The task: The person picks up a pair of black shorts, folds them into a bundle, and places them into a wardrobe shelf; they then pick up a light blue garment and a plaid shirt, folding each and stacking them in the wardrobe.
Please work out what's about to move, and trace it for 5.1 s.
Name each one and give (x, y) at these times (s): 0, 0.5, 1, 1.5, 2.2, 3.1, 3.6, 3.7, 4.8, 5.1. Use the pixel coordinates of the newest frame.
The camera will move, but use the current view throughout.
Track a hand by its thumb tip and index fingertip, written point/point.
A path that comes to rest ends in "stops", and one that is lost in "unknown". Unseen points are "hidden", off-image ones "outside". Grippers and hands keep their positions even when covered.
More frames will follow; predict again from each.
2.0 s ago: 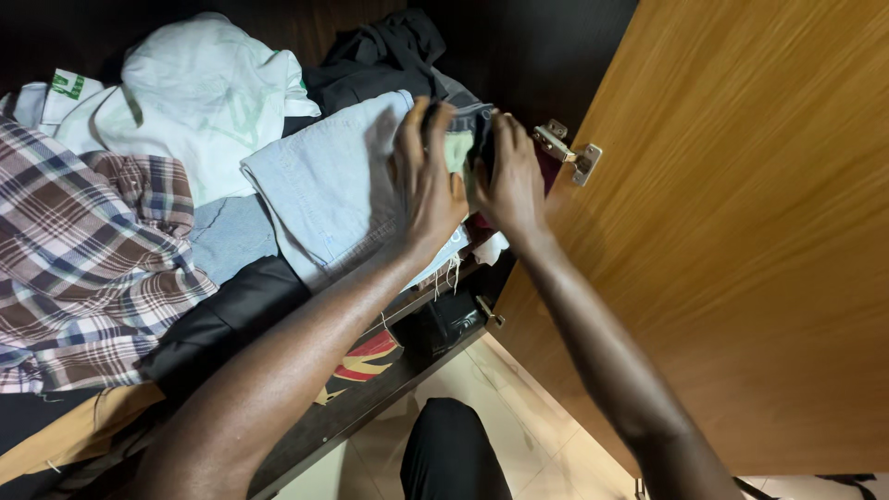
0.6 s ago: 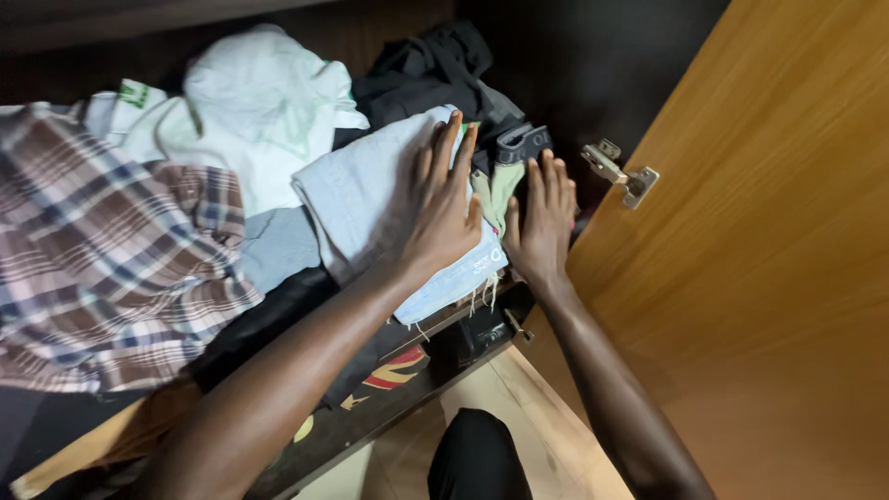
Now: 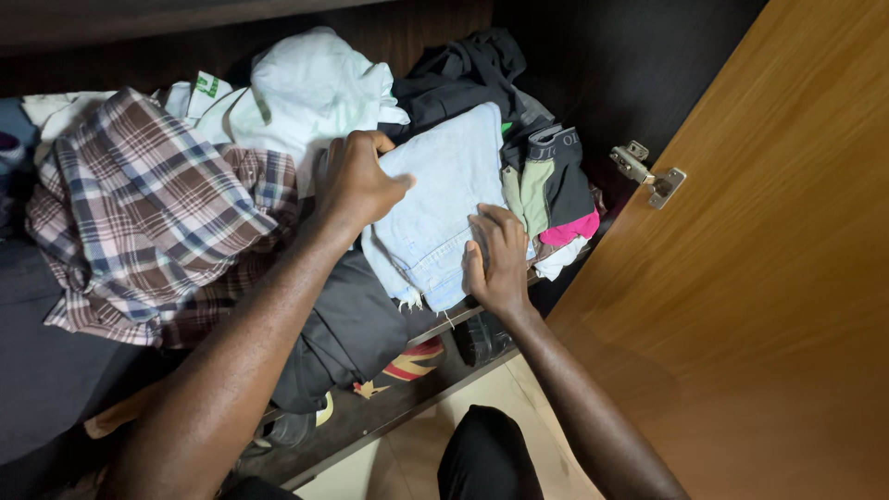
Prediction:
light blue denim shorts: (433, 206) (433, 211) (431, 295) (346, 411) (145, 452) outside outside outside outside outside
brown plaid shirt: (160, 219) (160, 219) (160, 219) (160, 219) (160, 219) (160, 219) (160, 219) (160, 219) (160, 219) (148, 237)
left hand: (409, 184)/(387, 162) (420, 162)/(406, 151) (420, 257)/(422, 226) (234, 406)/(218, 360) outside outside outside outside (10, 424)/outside (177, 379)/(172, 324)
right hand: (472, 244)/(474, 218) (517, 210)/(528, 179) (477, 245)/(479, 181) (437, 349)/(423, 295) (205, 412)/(203, 376) outside outside outside (151, 271)/(117, 238) (136, 237)/(204, 209)

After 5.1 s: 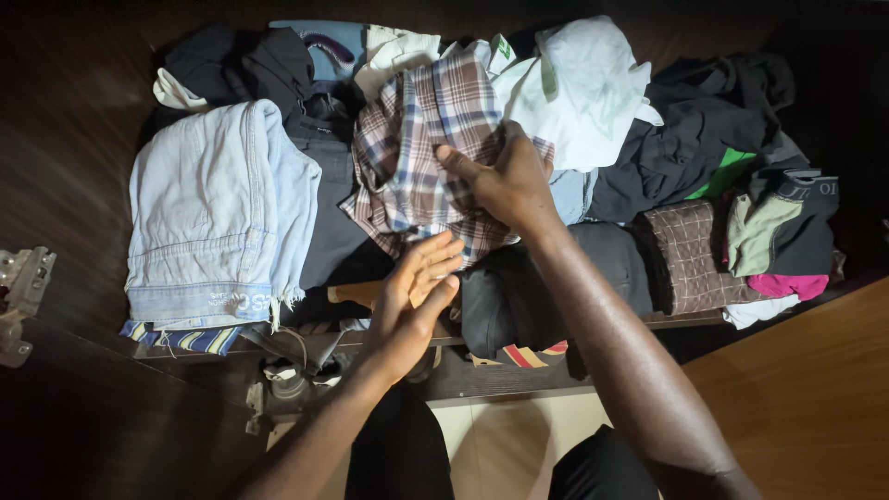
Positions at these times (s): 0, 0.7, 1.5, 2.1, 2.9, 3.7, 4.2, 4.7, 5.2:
brown plaid shirt: (433, 160) (467, 129) (503, 322) (548, 335) (634, 360) (677, 346) (651, 331) (590, 386) (644, 365)
left hand: (456, 278)/(453, 234) (464, 264)/(508, 263) (476, 432)/(507, 382) (504, 342)/(512, 321) (587, 360)/(597, 316) (501, 297)/(553, 293) (509, 406)/(538, 381) (498, 379)/(558, 309) (570, 318)/(549, 254)
right hand: (446, 157)/(483, 151) (541, 60)/(524, 60) (620, 272)/(565, 267) (597, 358)/(588, 332) (678, 353)/(657, 316) (823, 297)/(783, 275) (806, 282)/(772, 260) (738, 400)/(669, 313) (714, 352)/(661, 313)

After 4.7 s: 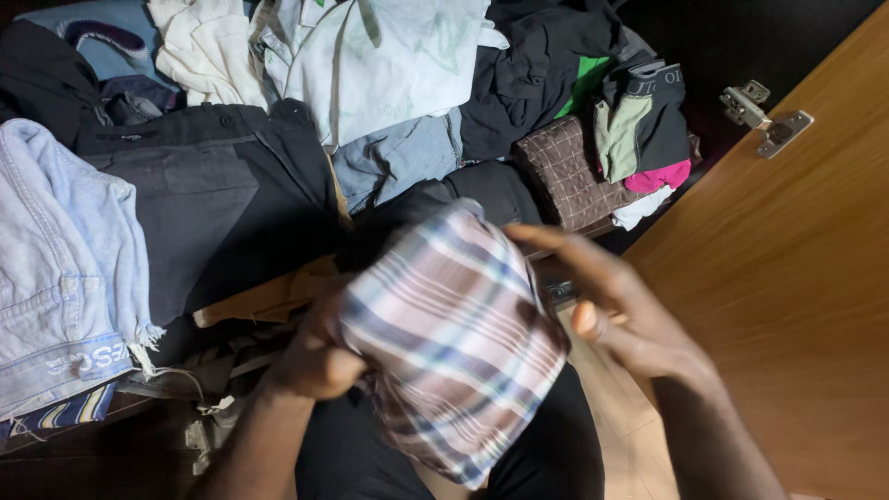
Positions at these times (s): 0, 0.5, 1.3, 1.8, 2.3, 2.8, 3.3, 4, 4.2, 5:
brown plaid shirt: (451, 340) (510, 301) (444, 281) (494, 375) (501, 392) (501, 373) (506, 350) (560, 237) (568, 172) (543, 139)
left hand: (366, 361)/(409, 273) (432, 276)/(399, 215) (379, 300)/(389, 257) (414, 380)/(421, 308) (445, 391)/(455, 325) (418, 357)/(441, 308) (465, 370)/(479, 370) (519, 230)/(524, 210) (512, 179)/(507, 154) (564, 189)/(538, 93)
right hand: (578, 314)/(529, 241) (573, 267)/(532, 241) (532, 297)/(512, 277) (529, 374)/(501, 348) (572, 396)/(544, 337) (588, 338)/(569, 327) (583, 319)/(568, 296) (635, 234)/(638, 195) (645, 132)/(644, 108) (592, 89)/(610, 63)

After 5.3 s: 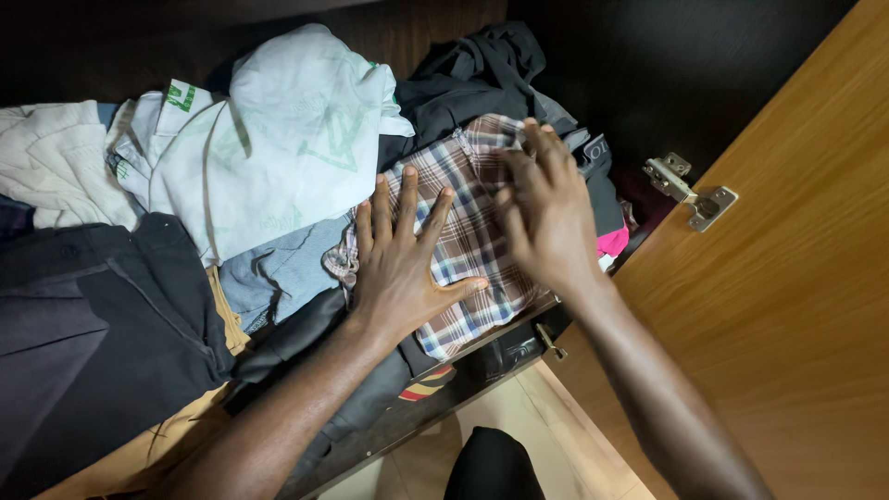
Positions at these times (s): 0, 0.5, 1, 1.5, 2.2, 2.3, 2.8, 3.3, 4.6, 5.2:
left hand: (484, 288)/(447, 189) (465, 302)/(428, 185) (468, 299)/(426, 186) (411, 423)/(418, 384) (326, 412)/(274, 344) (322, 396)/(273, 333) (308, 429)/(274, 374) (273, 395)/(251, 335) unknown
right hand: (508, 194)/(511, 153) (461, 212)/(466, 150) (468, 204)/(468, 150) (462, 274)/(459, 222) (334, 394)/(331, 307) (332, 388)/(332, 304) (333, 401)/(340, 314) (266, 374)/(234, 310) unknown

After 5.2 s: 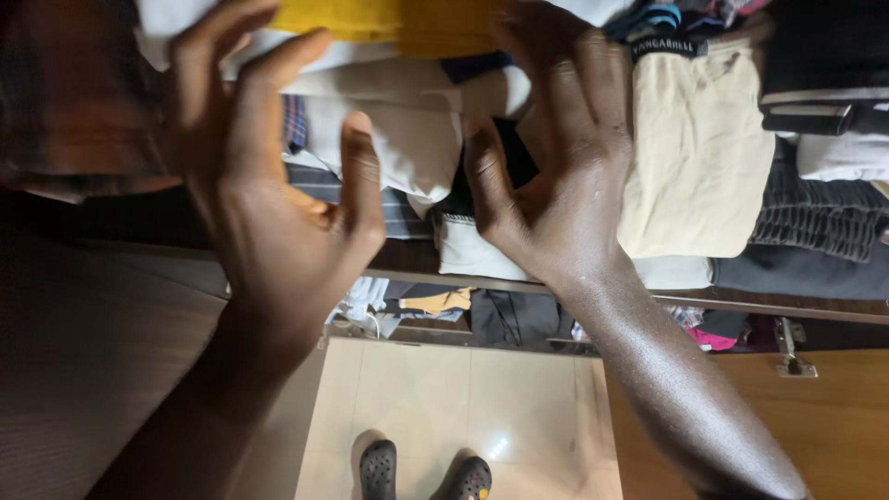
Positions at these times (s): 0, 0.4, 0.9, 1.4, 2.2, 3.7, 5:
folded yellow garment: (382, 17) (382, 17) (382, 17) outside outside outside (141, 13)
left hand: (356, 126)/(337, 68) (312, 62)/outside outside outside outside outside (519, 173)/(523, 98)
right hand: (484, 124)/(508, 40) (490, 18)/outside outside outside outside outside (643, 133)/(664, 62)

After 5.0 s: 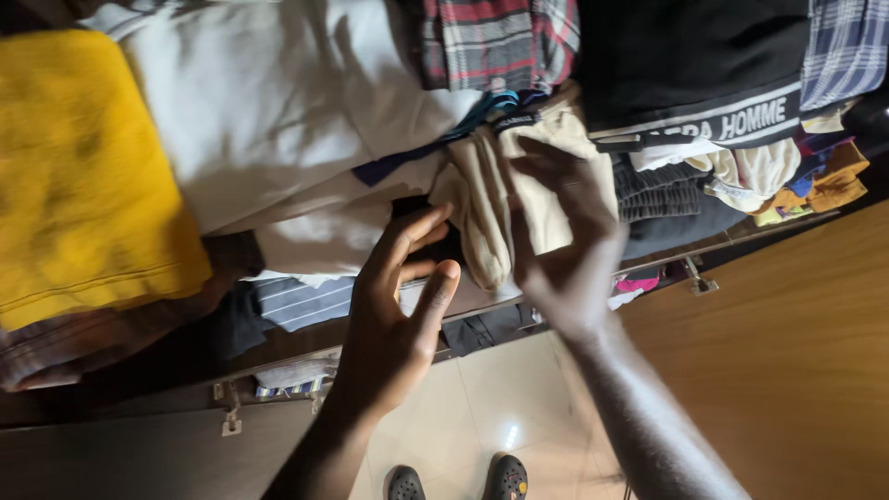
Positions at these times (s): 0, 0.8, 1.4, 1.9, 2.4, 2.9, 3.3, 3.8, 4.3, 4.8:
cream shirt with black neck label: (525, 187) (555, 209) (560, 254) (461, 276) (317, 248) (341, 284) (301, 223) (231, 71) (221, 65) (207, 70)
left hand: (448, 263)/(434, 205) (554, 232)/(514, 205) (567, 266)/(474, 171) (463, 297)/(423, 249) (289, 365)/(169, 172) (314, 279)/(296, 211) (221, 249)/(169, 170) (202, 116)/(135, 40) (237, 93)/outside (257, 103)/(172, 10)
right hand: (519, 204)/(515, 164) (586, 196)/(590, 173) (592, 241)/(568, 186) (485, 261)/(474, 201) (369, 225)/(369, 163) (382, 243)/(386, 143) (359, 155)/(367, 117) (284, 4)/outside (255, 43)/outside (247, 36)/outside

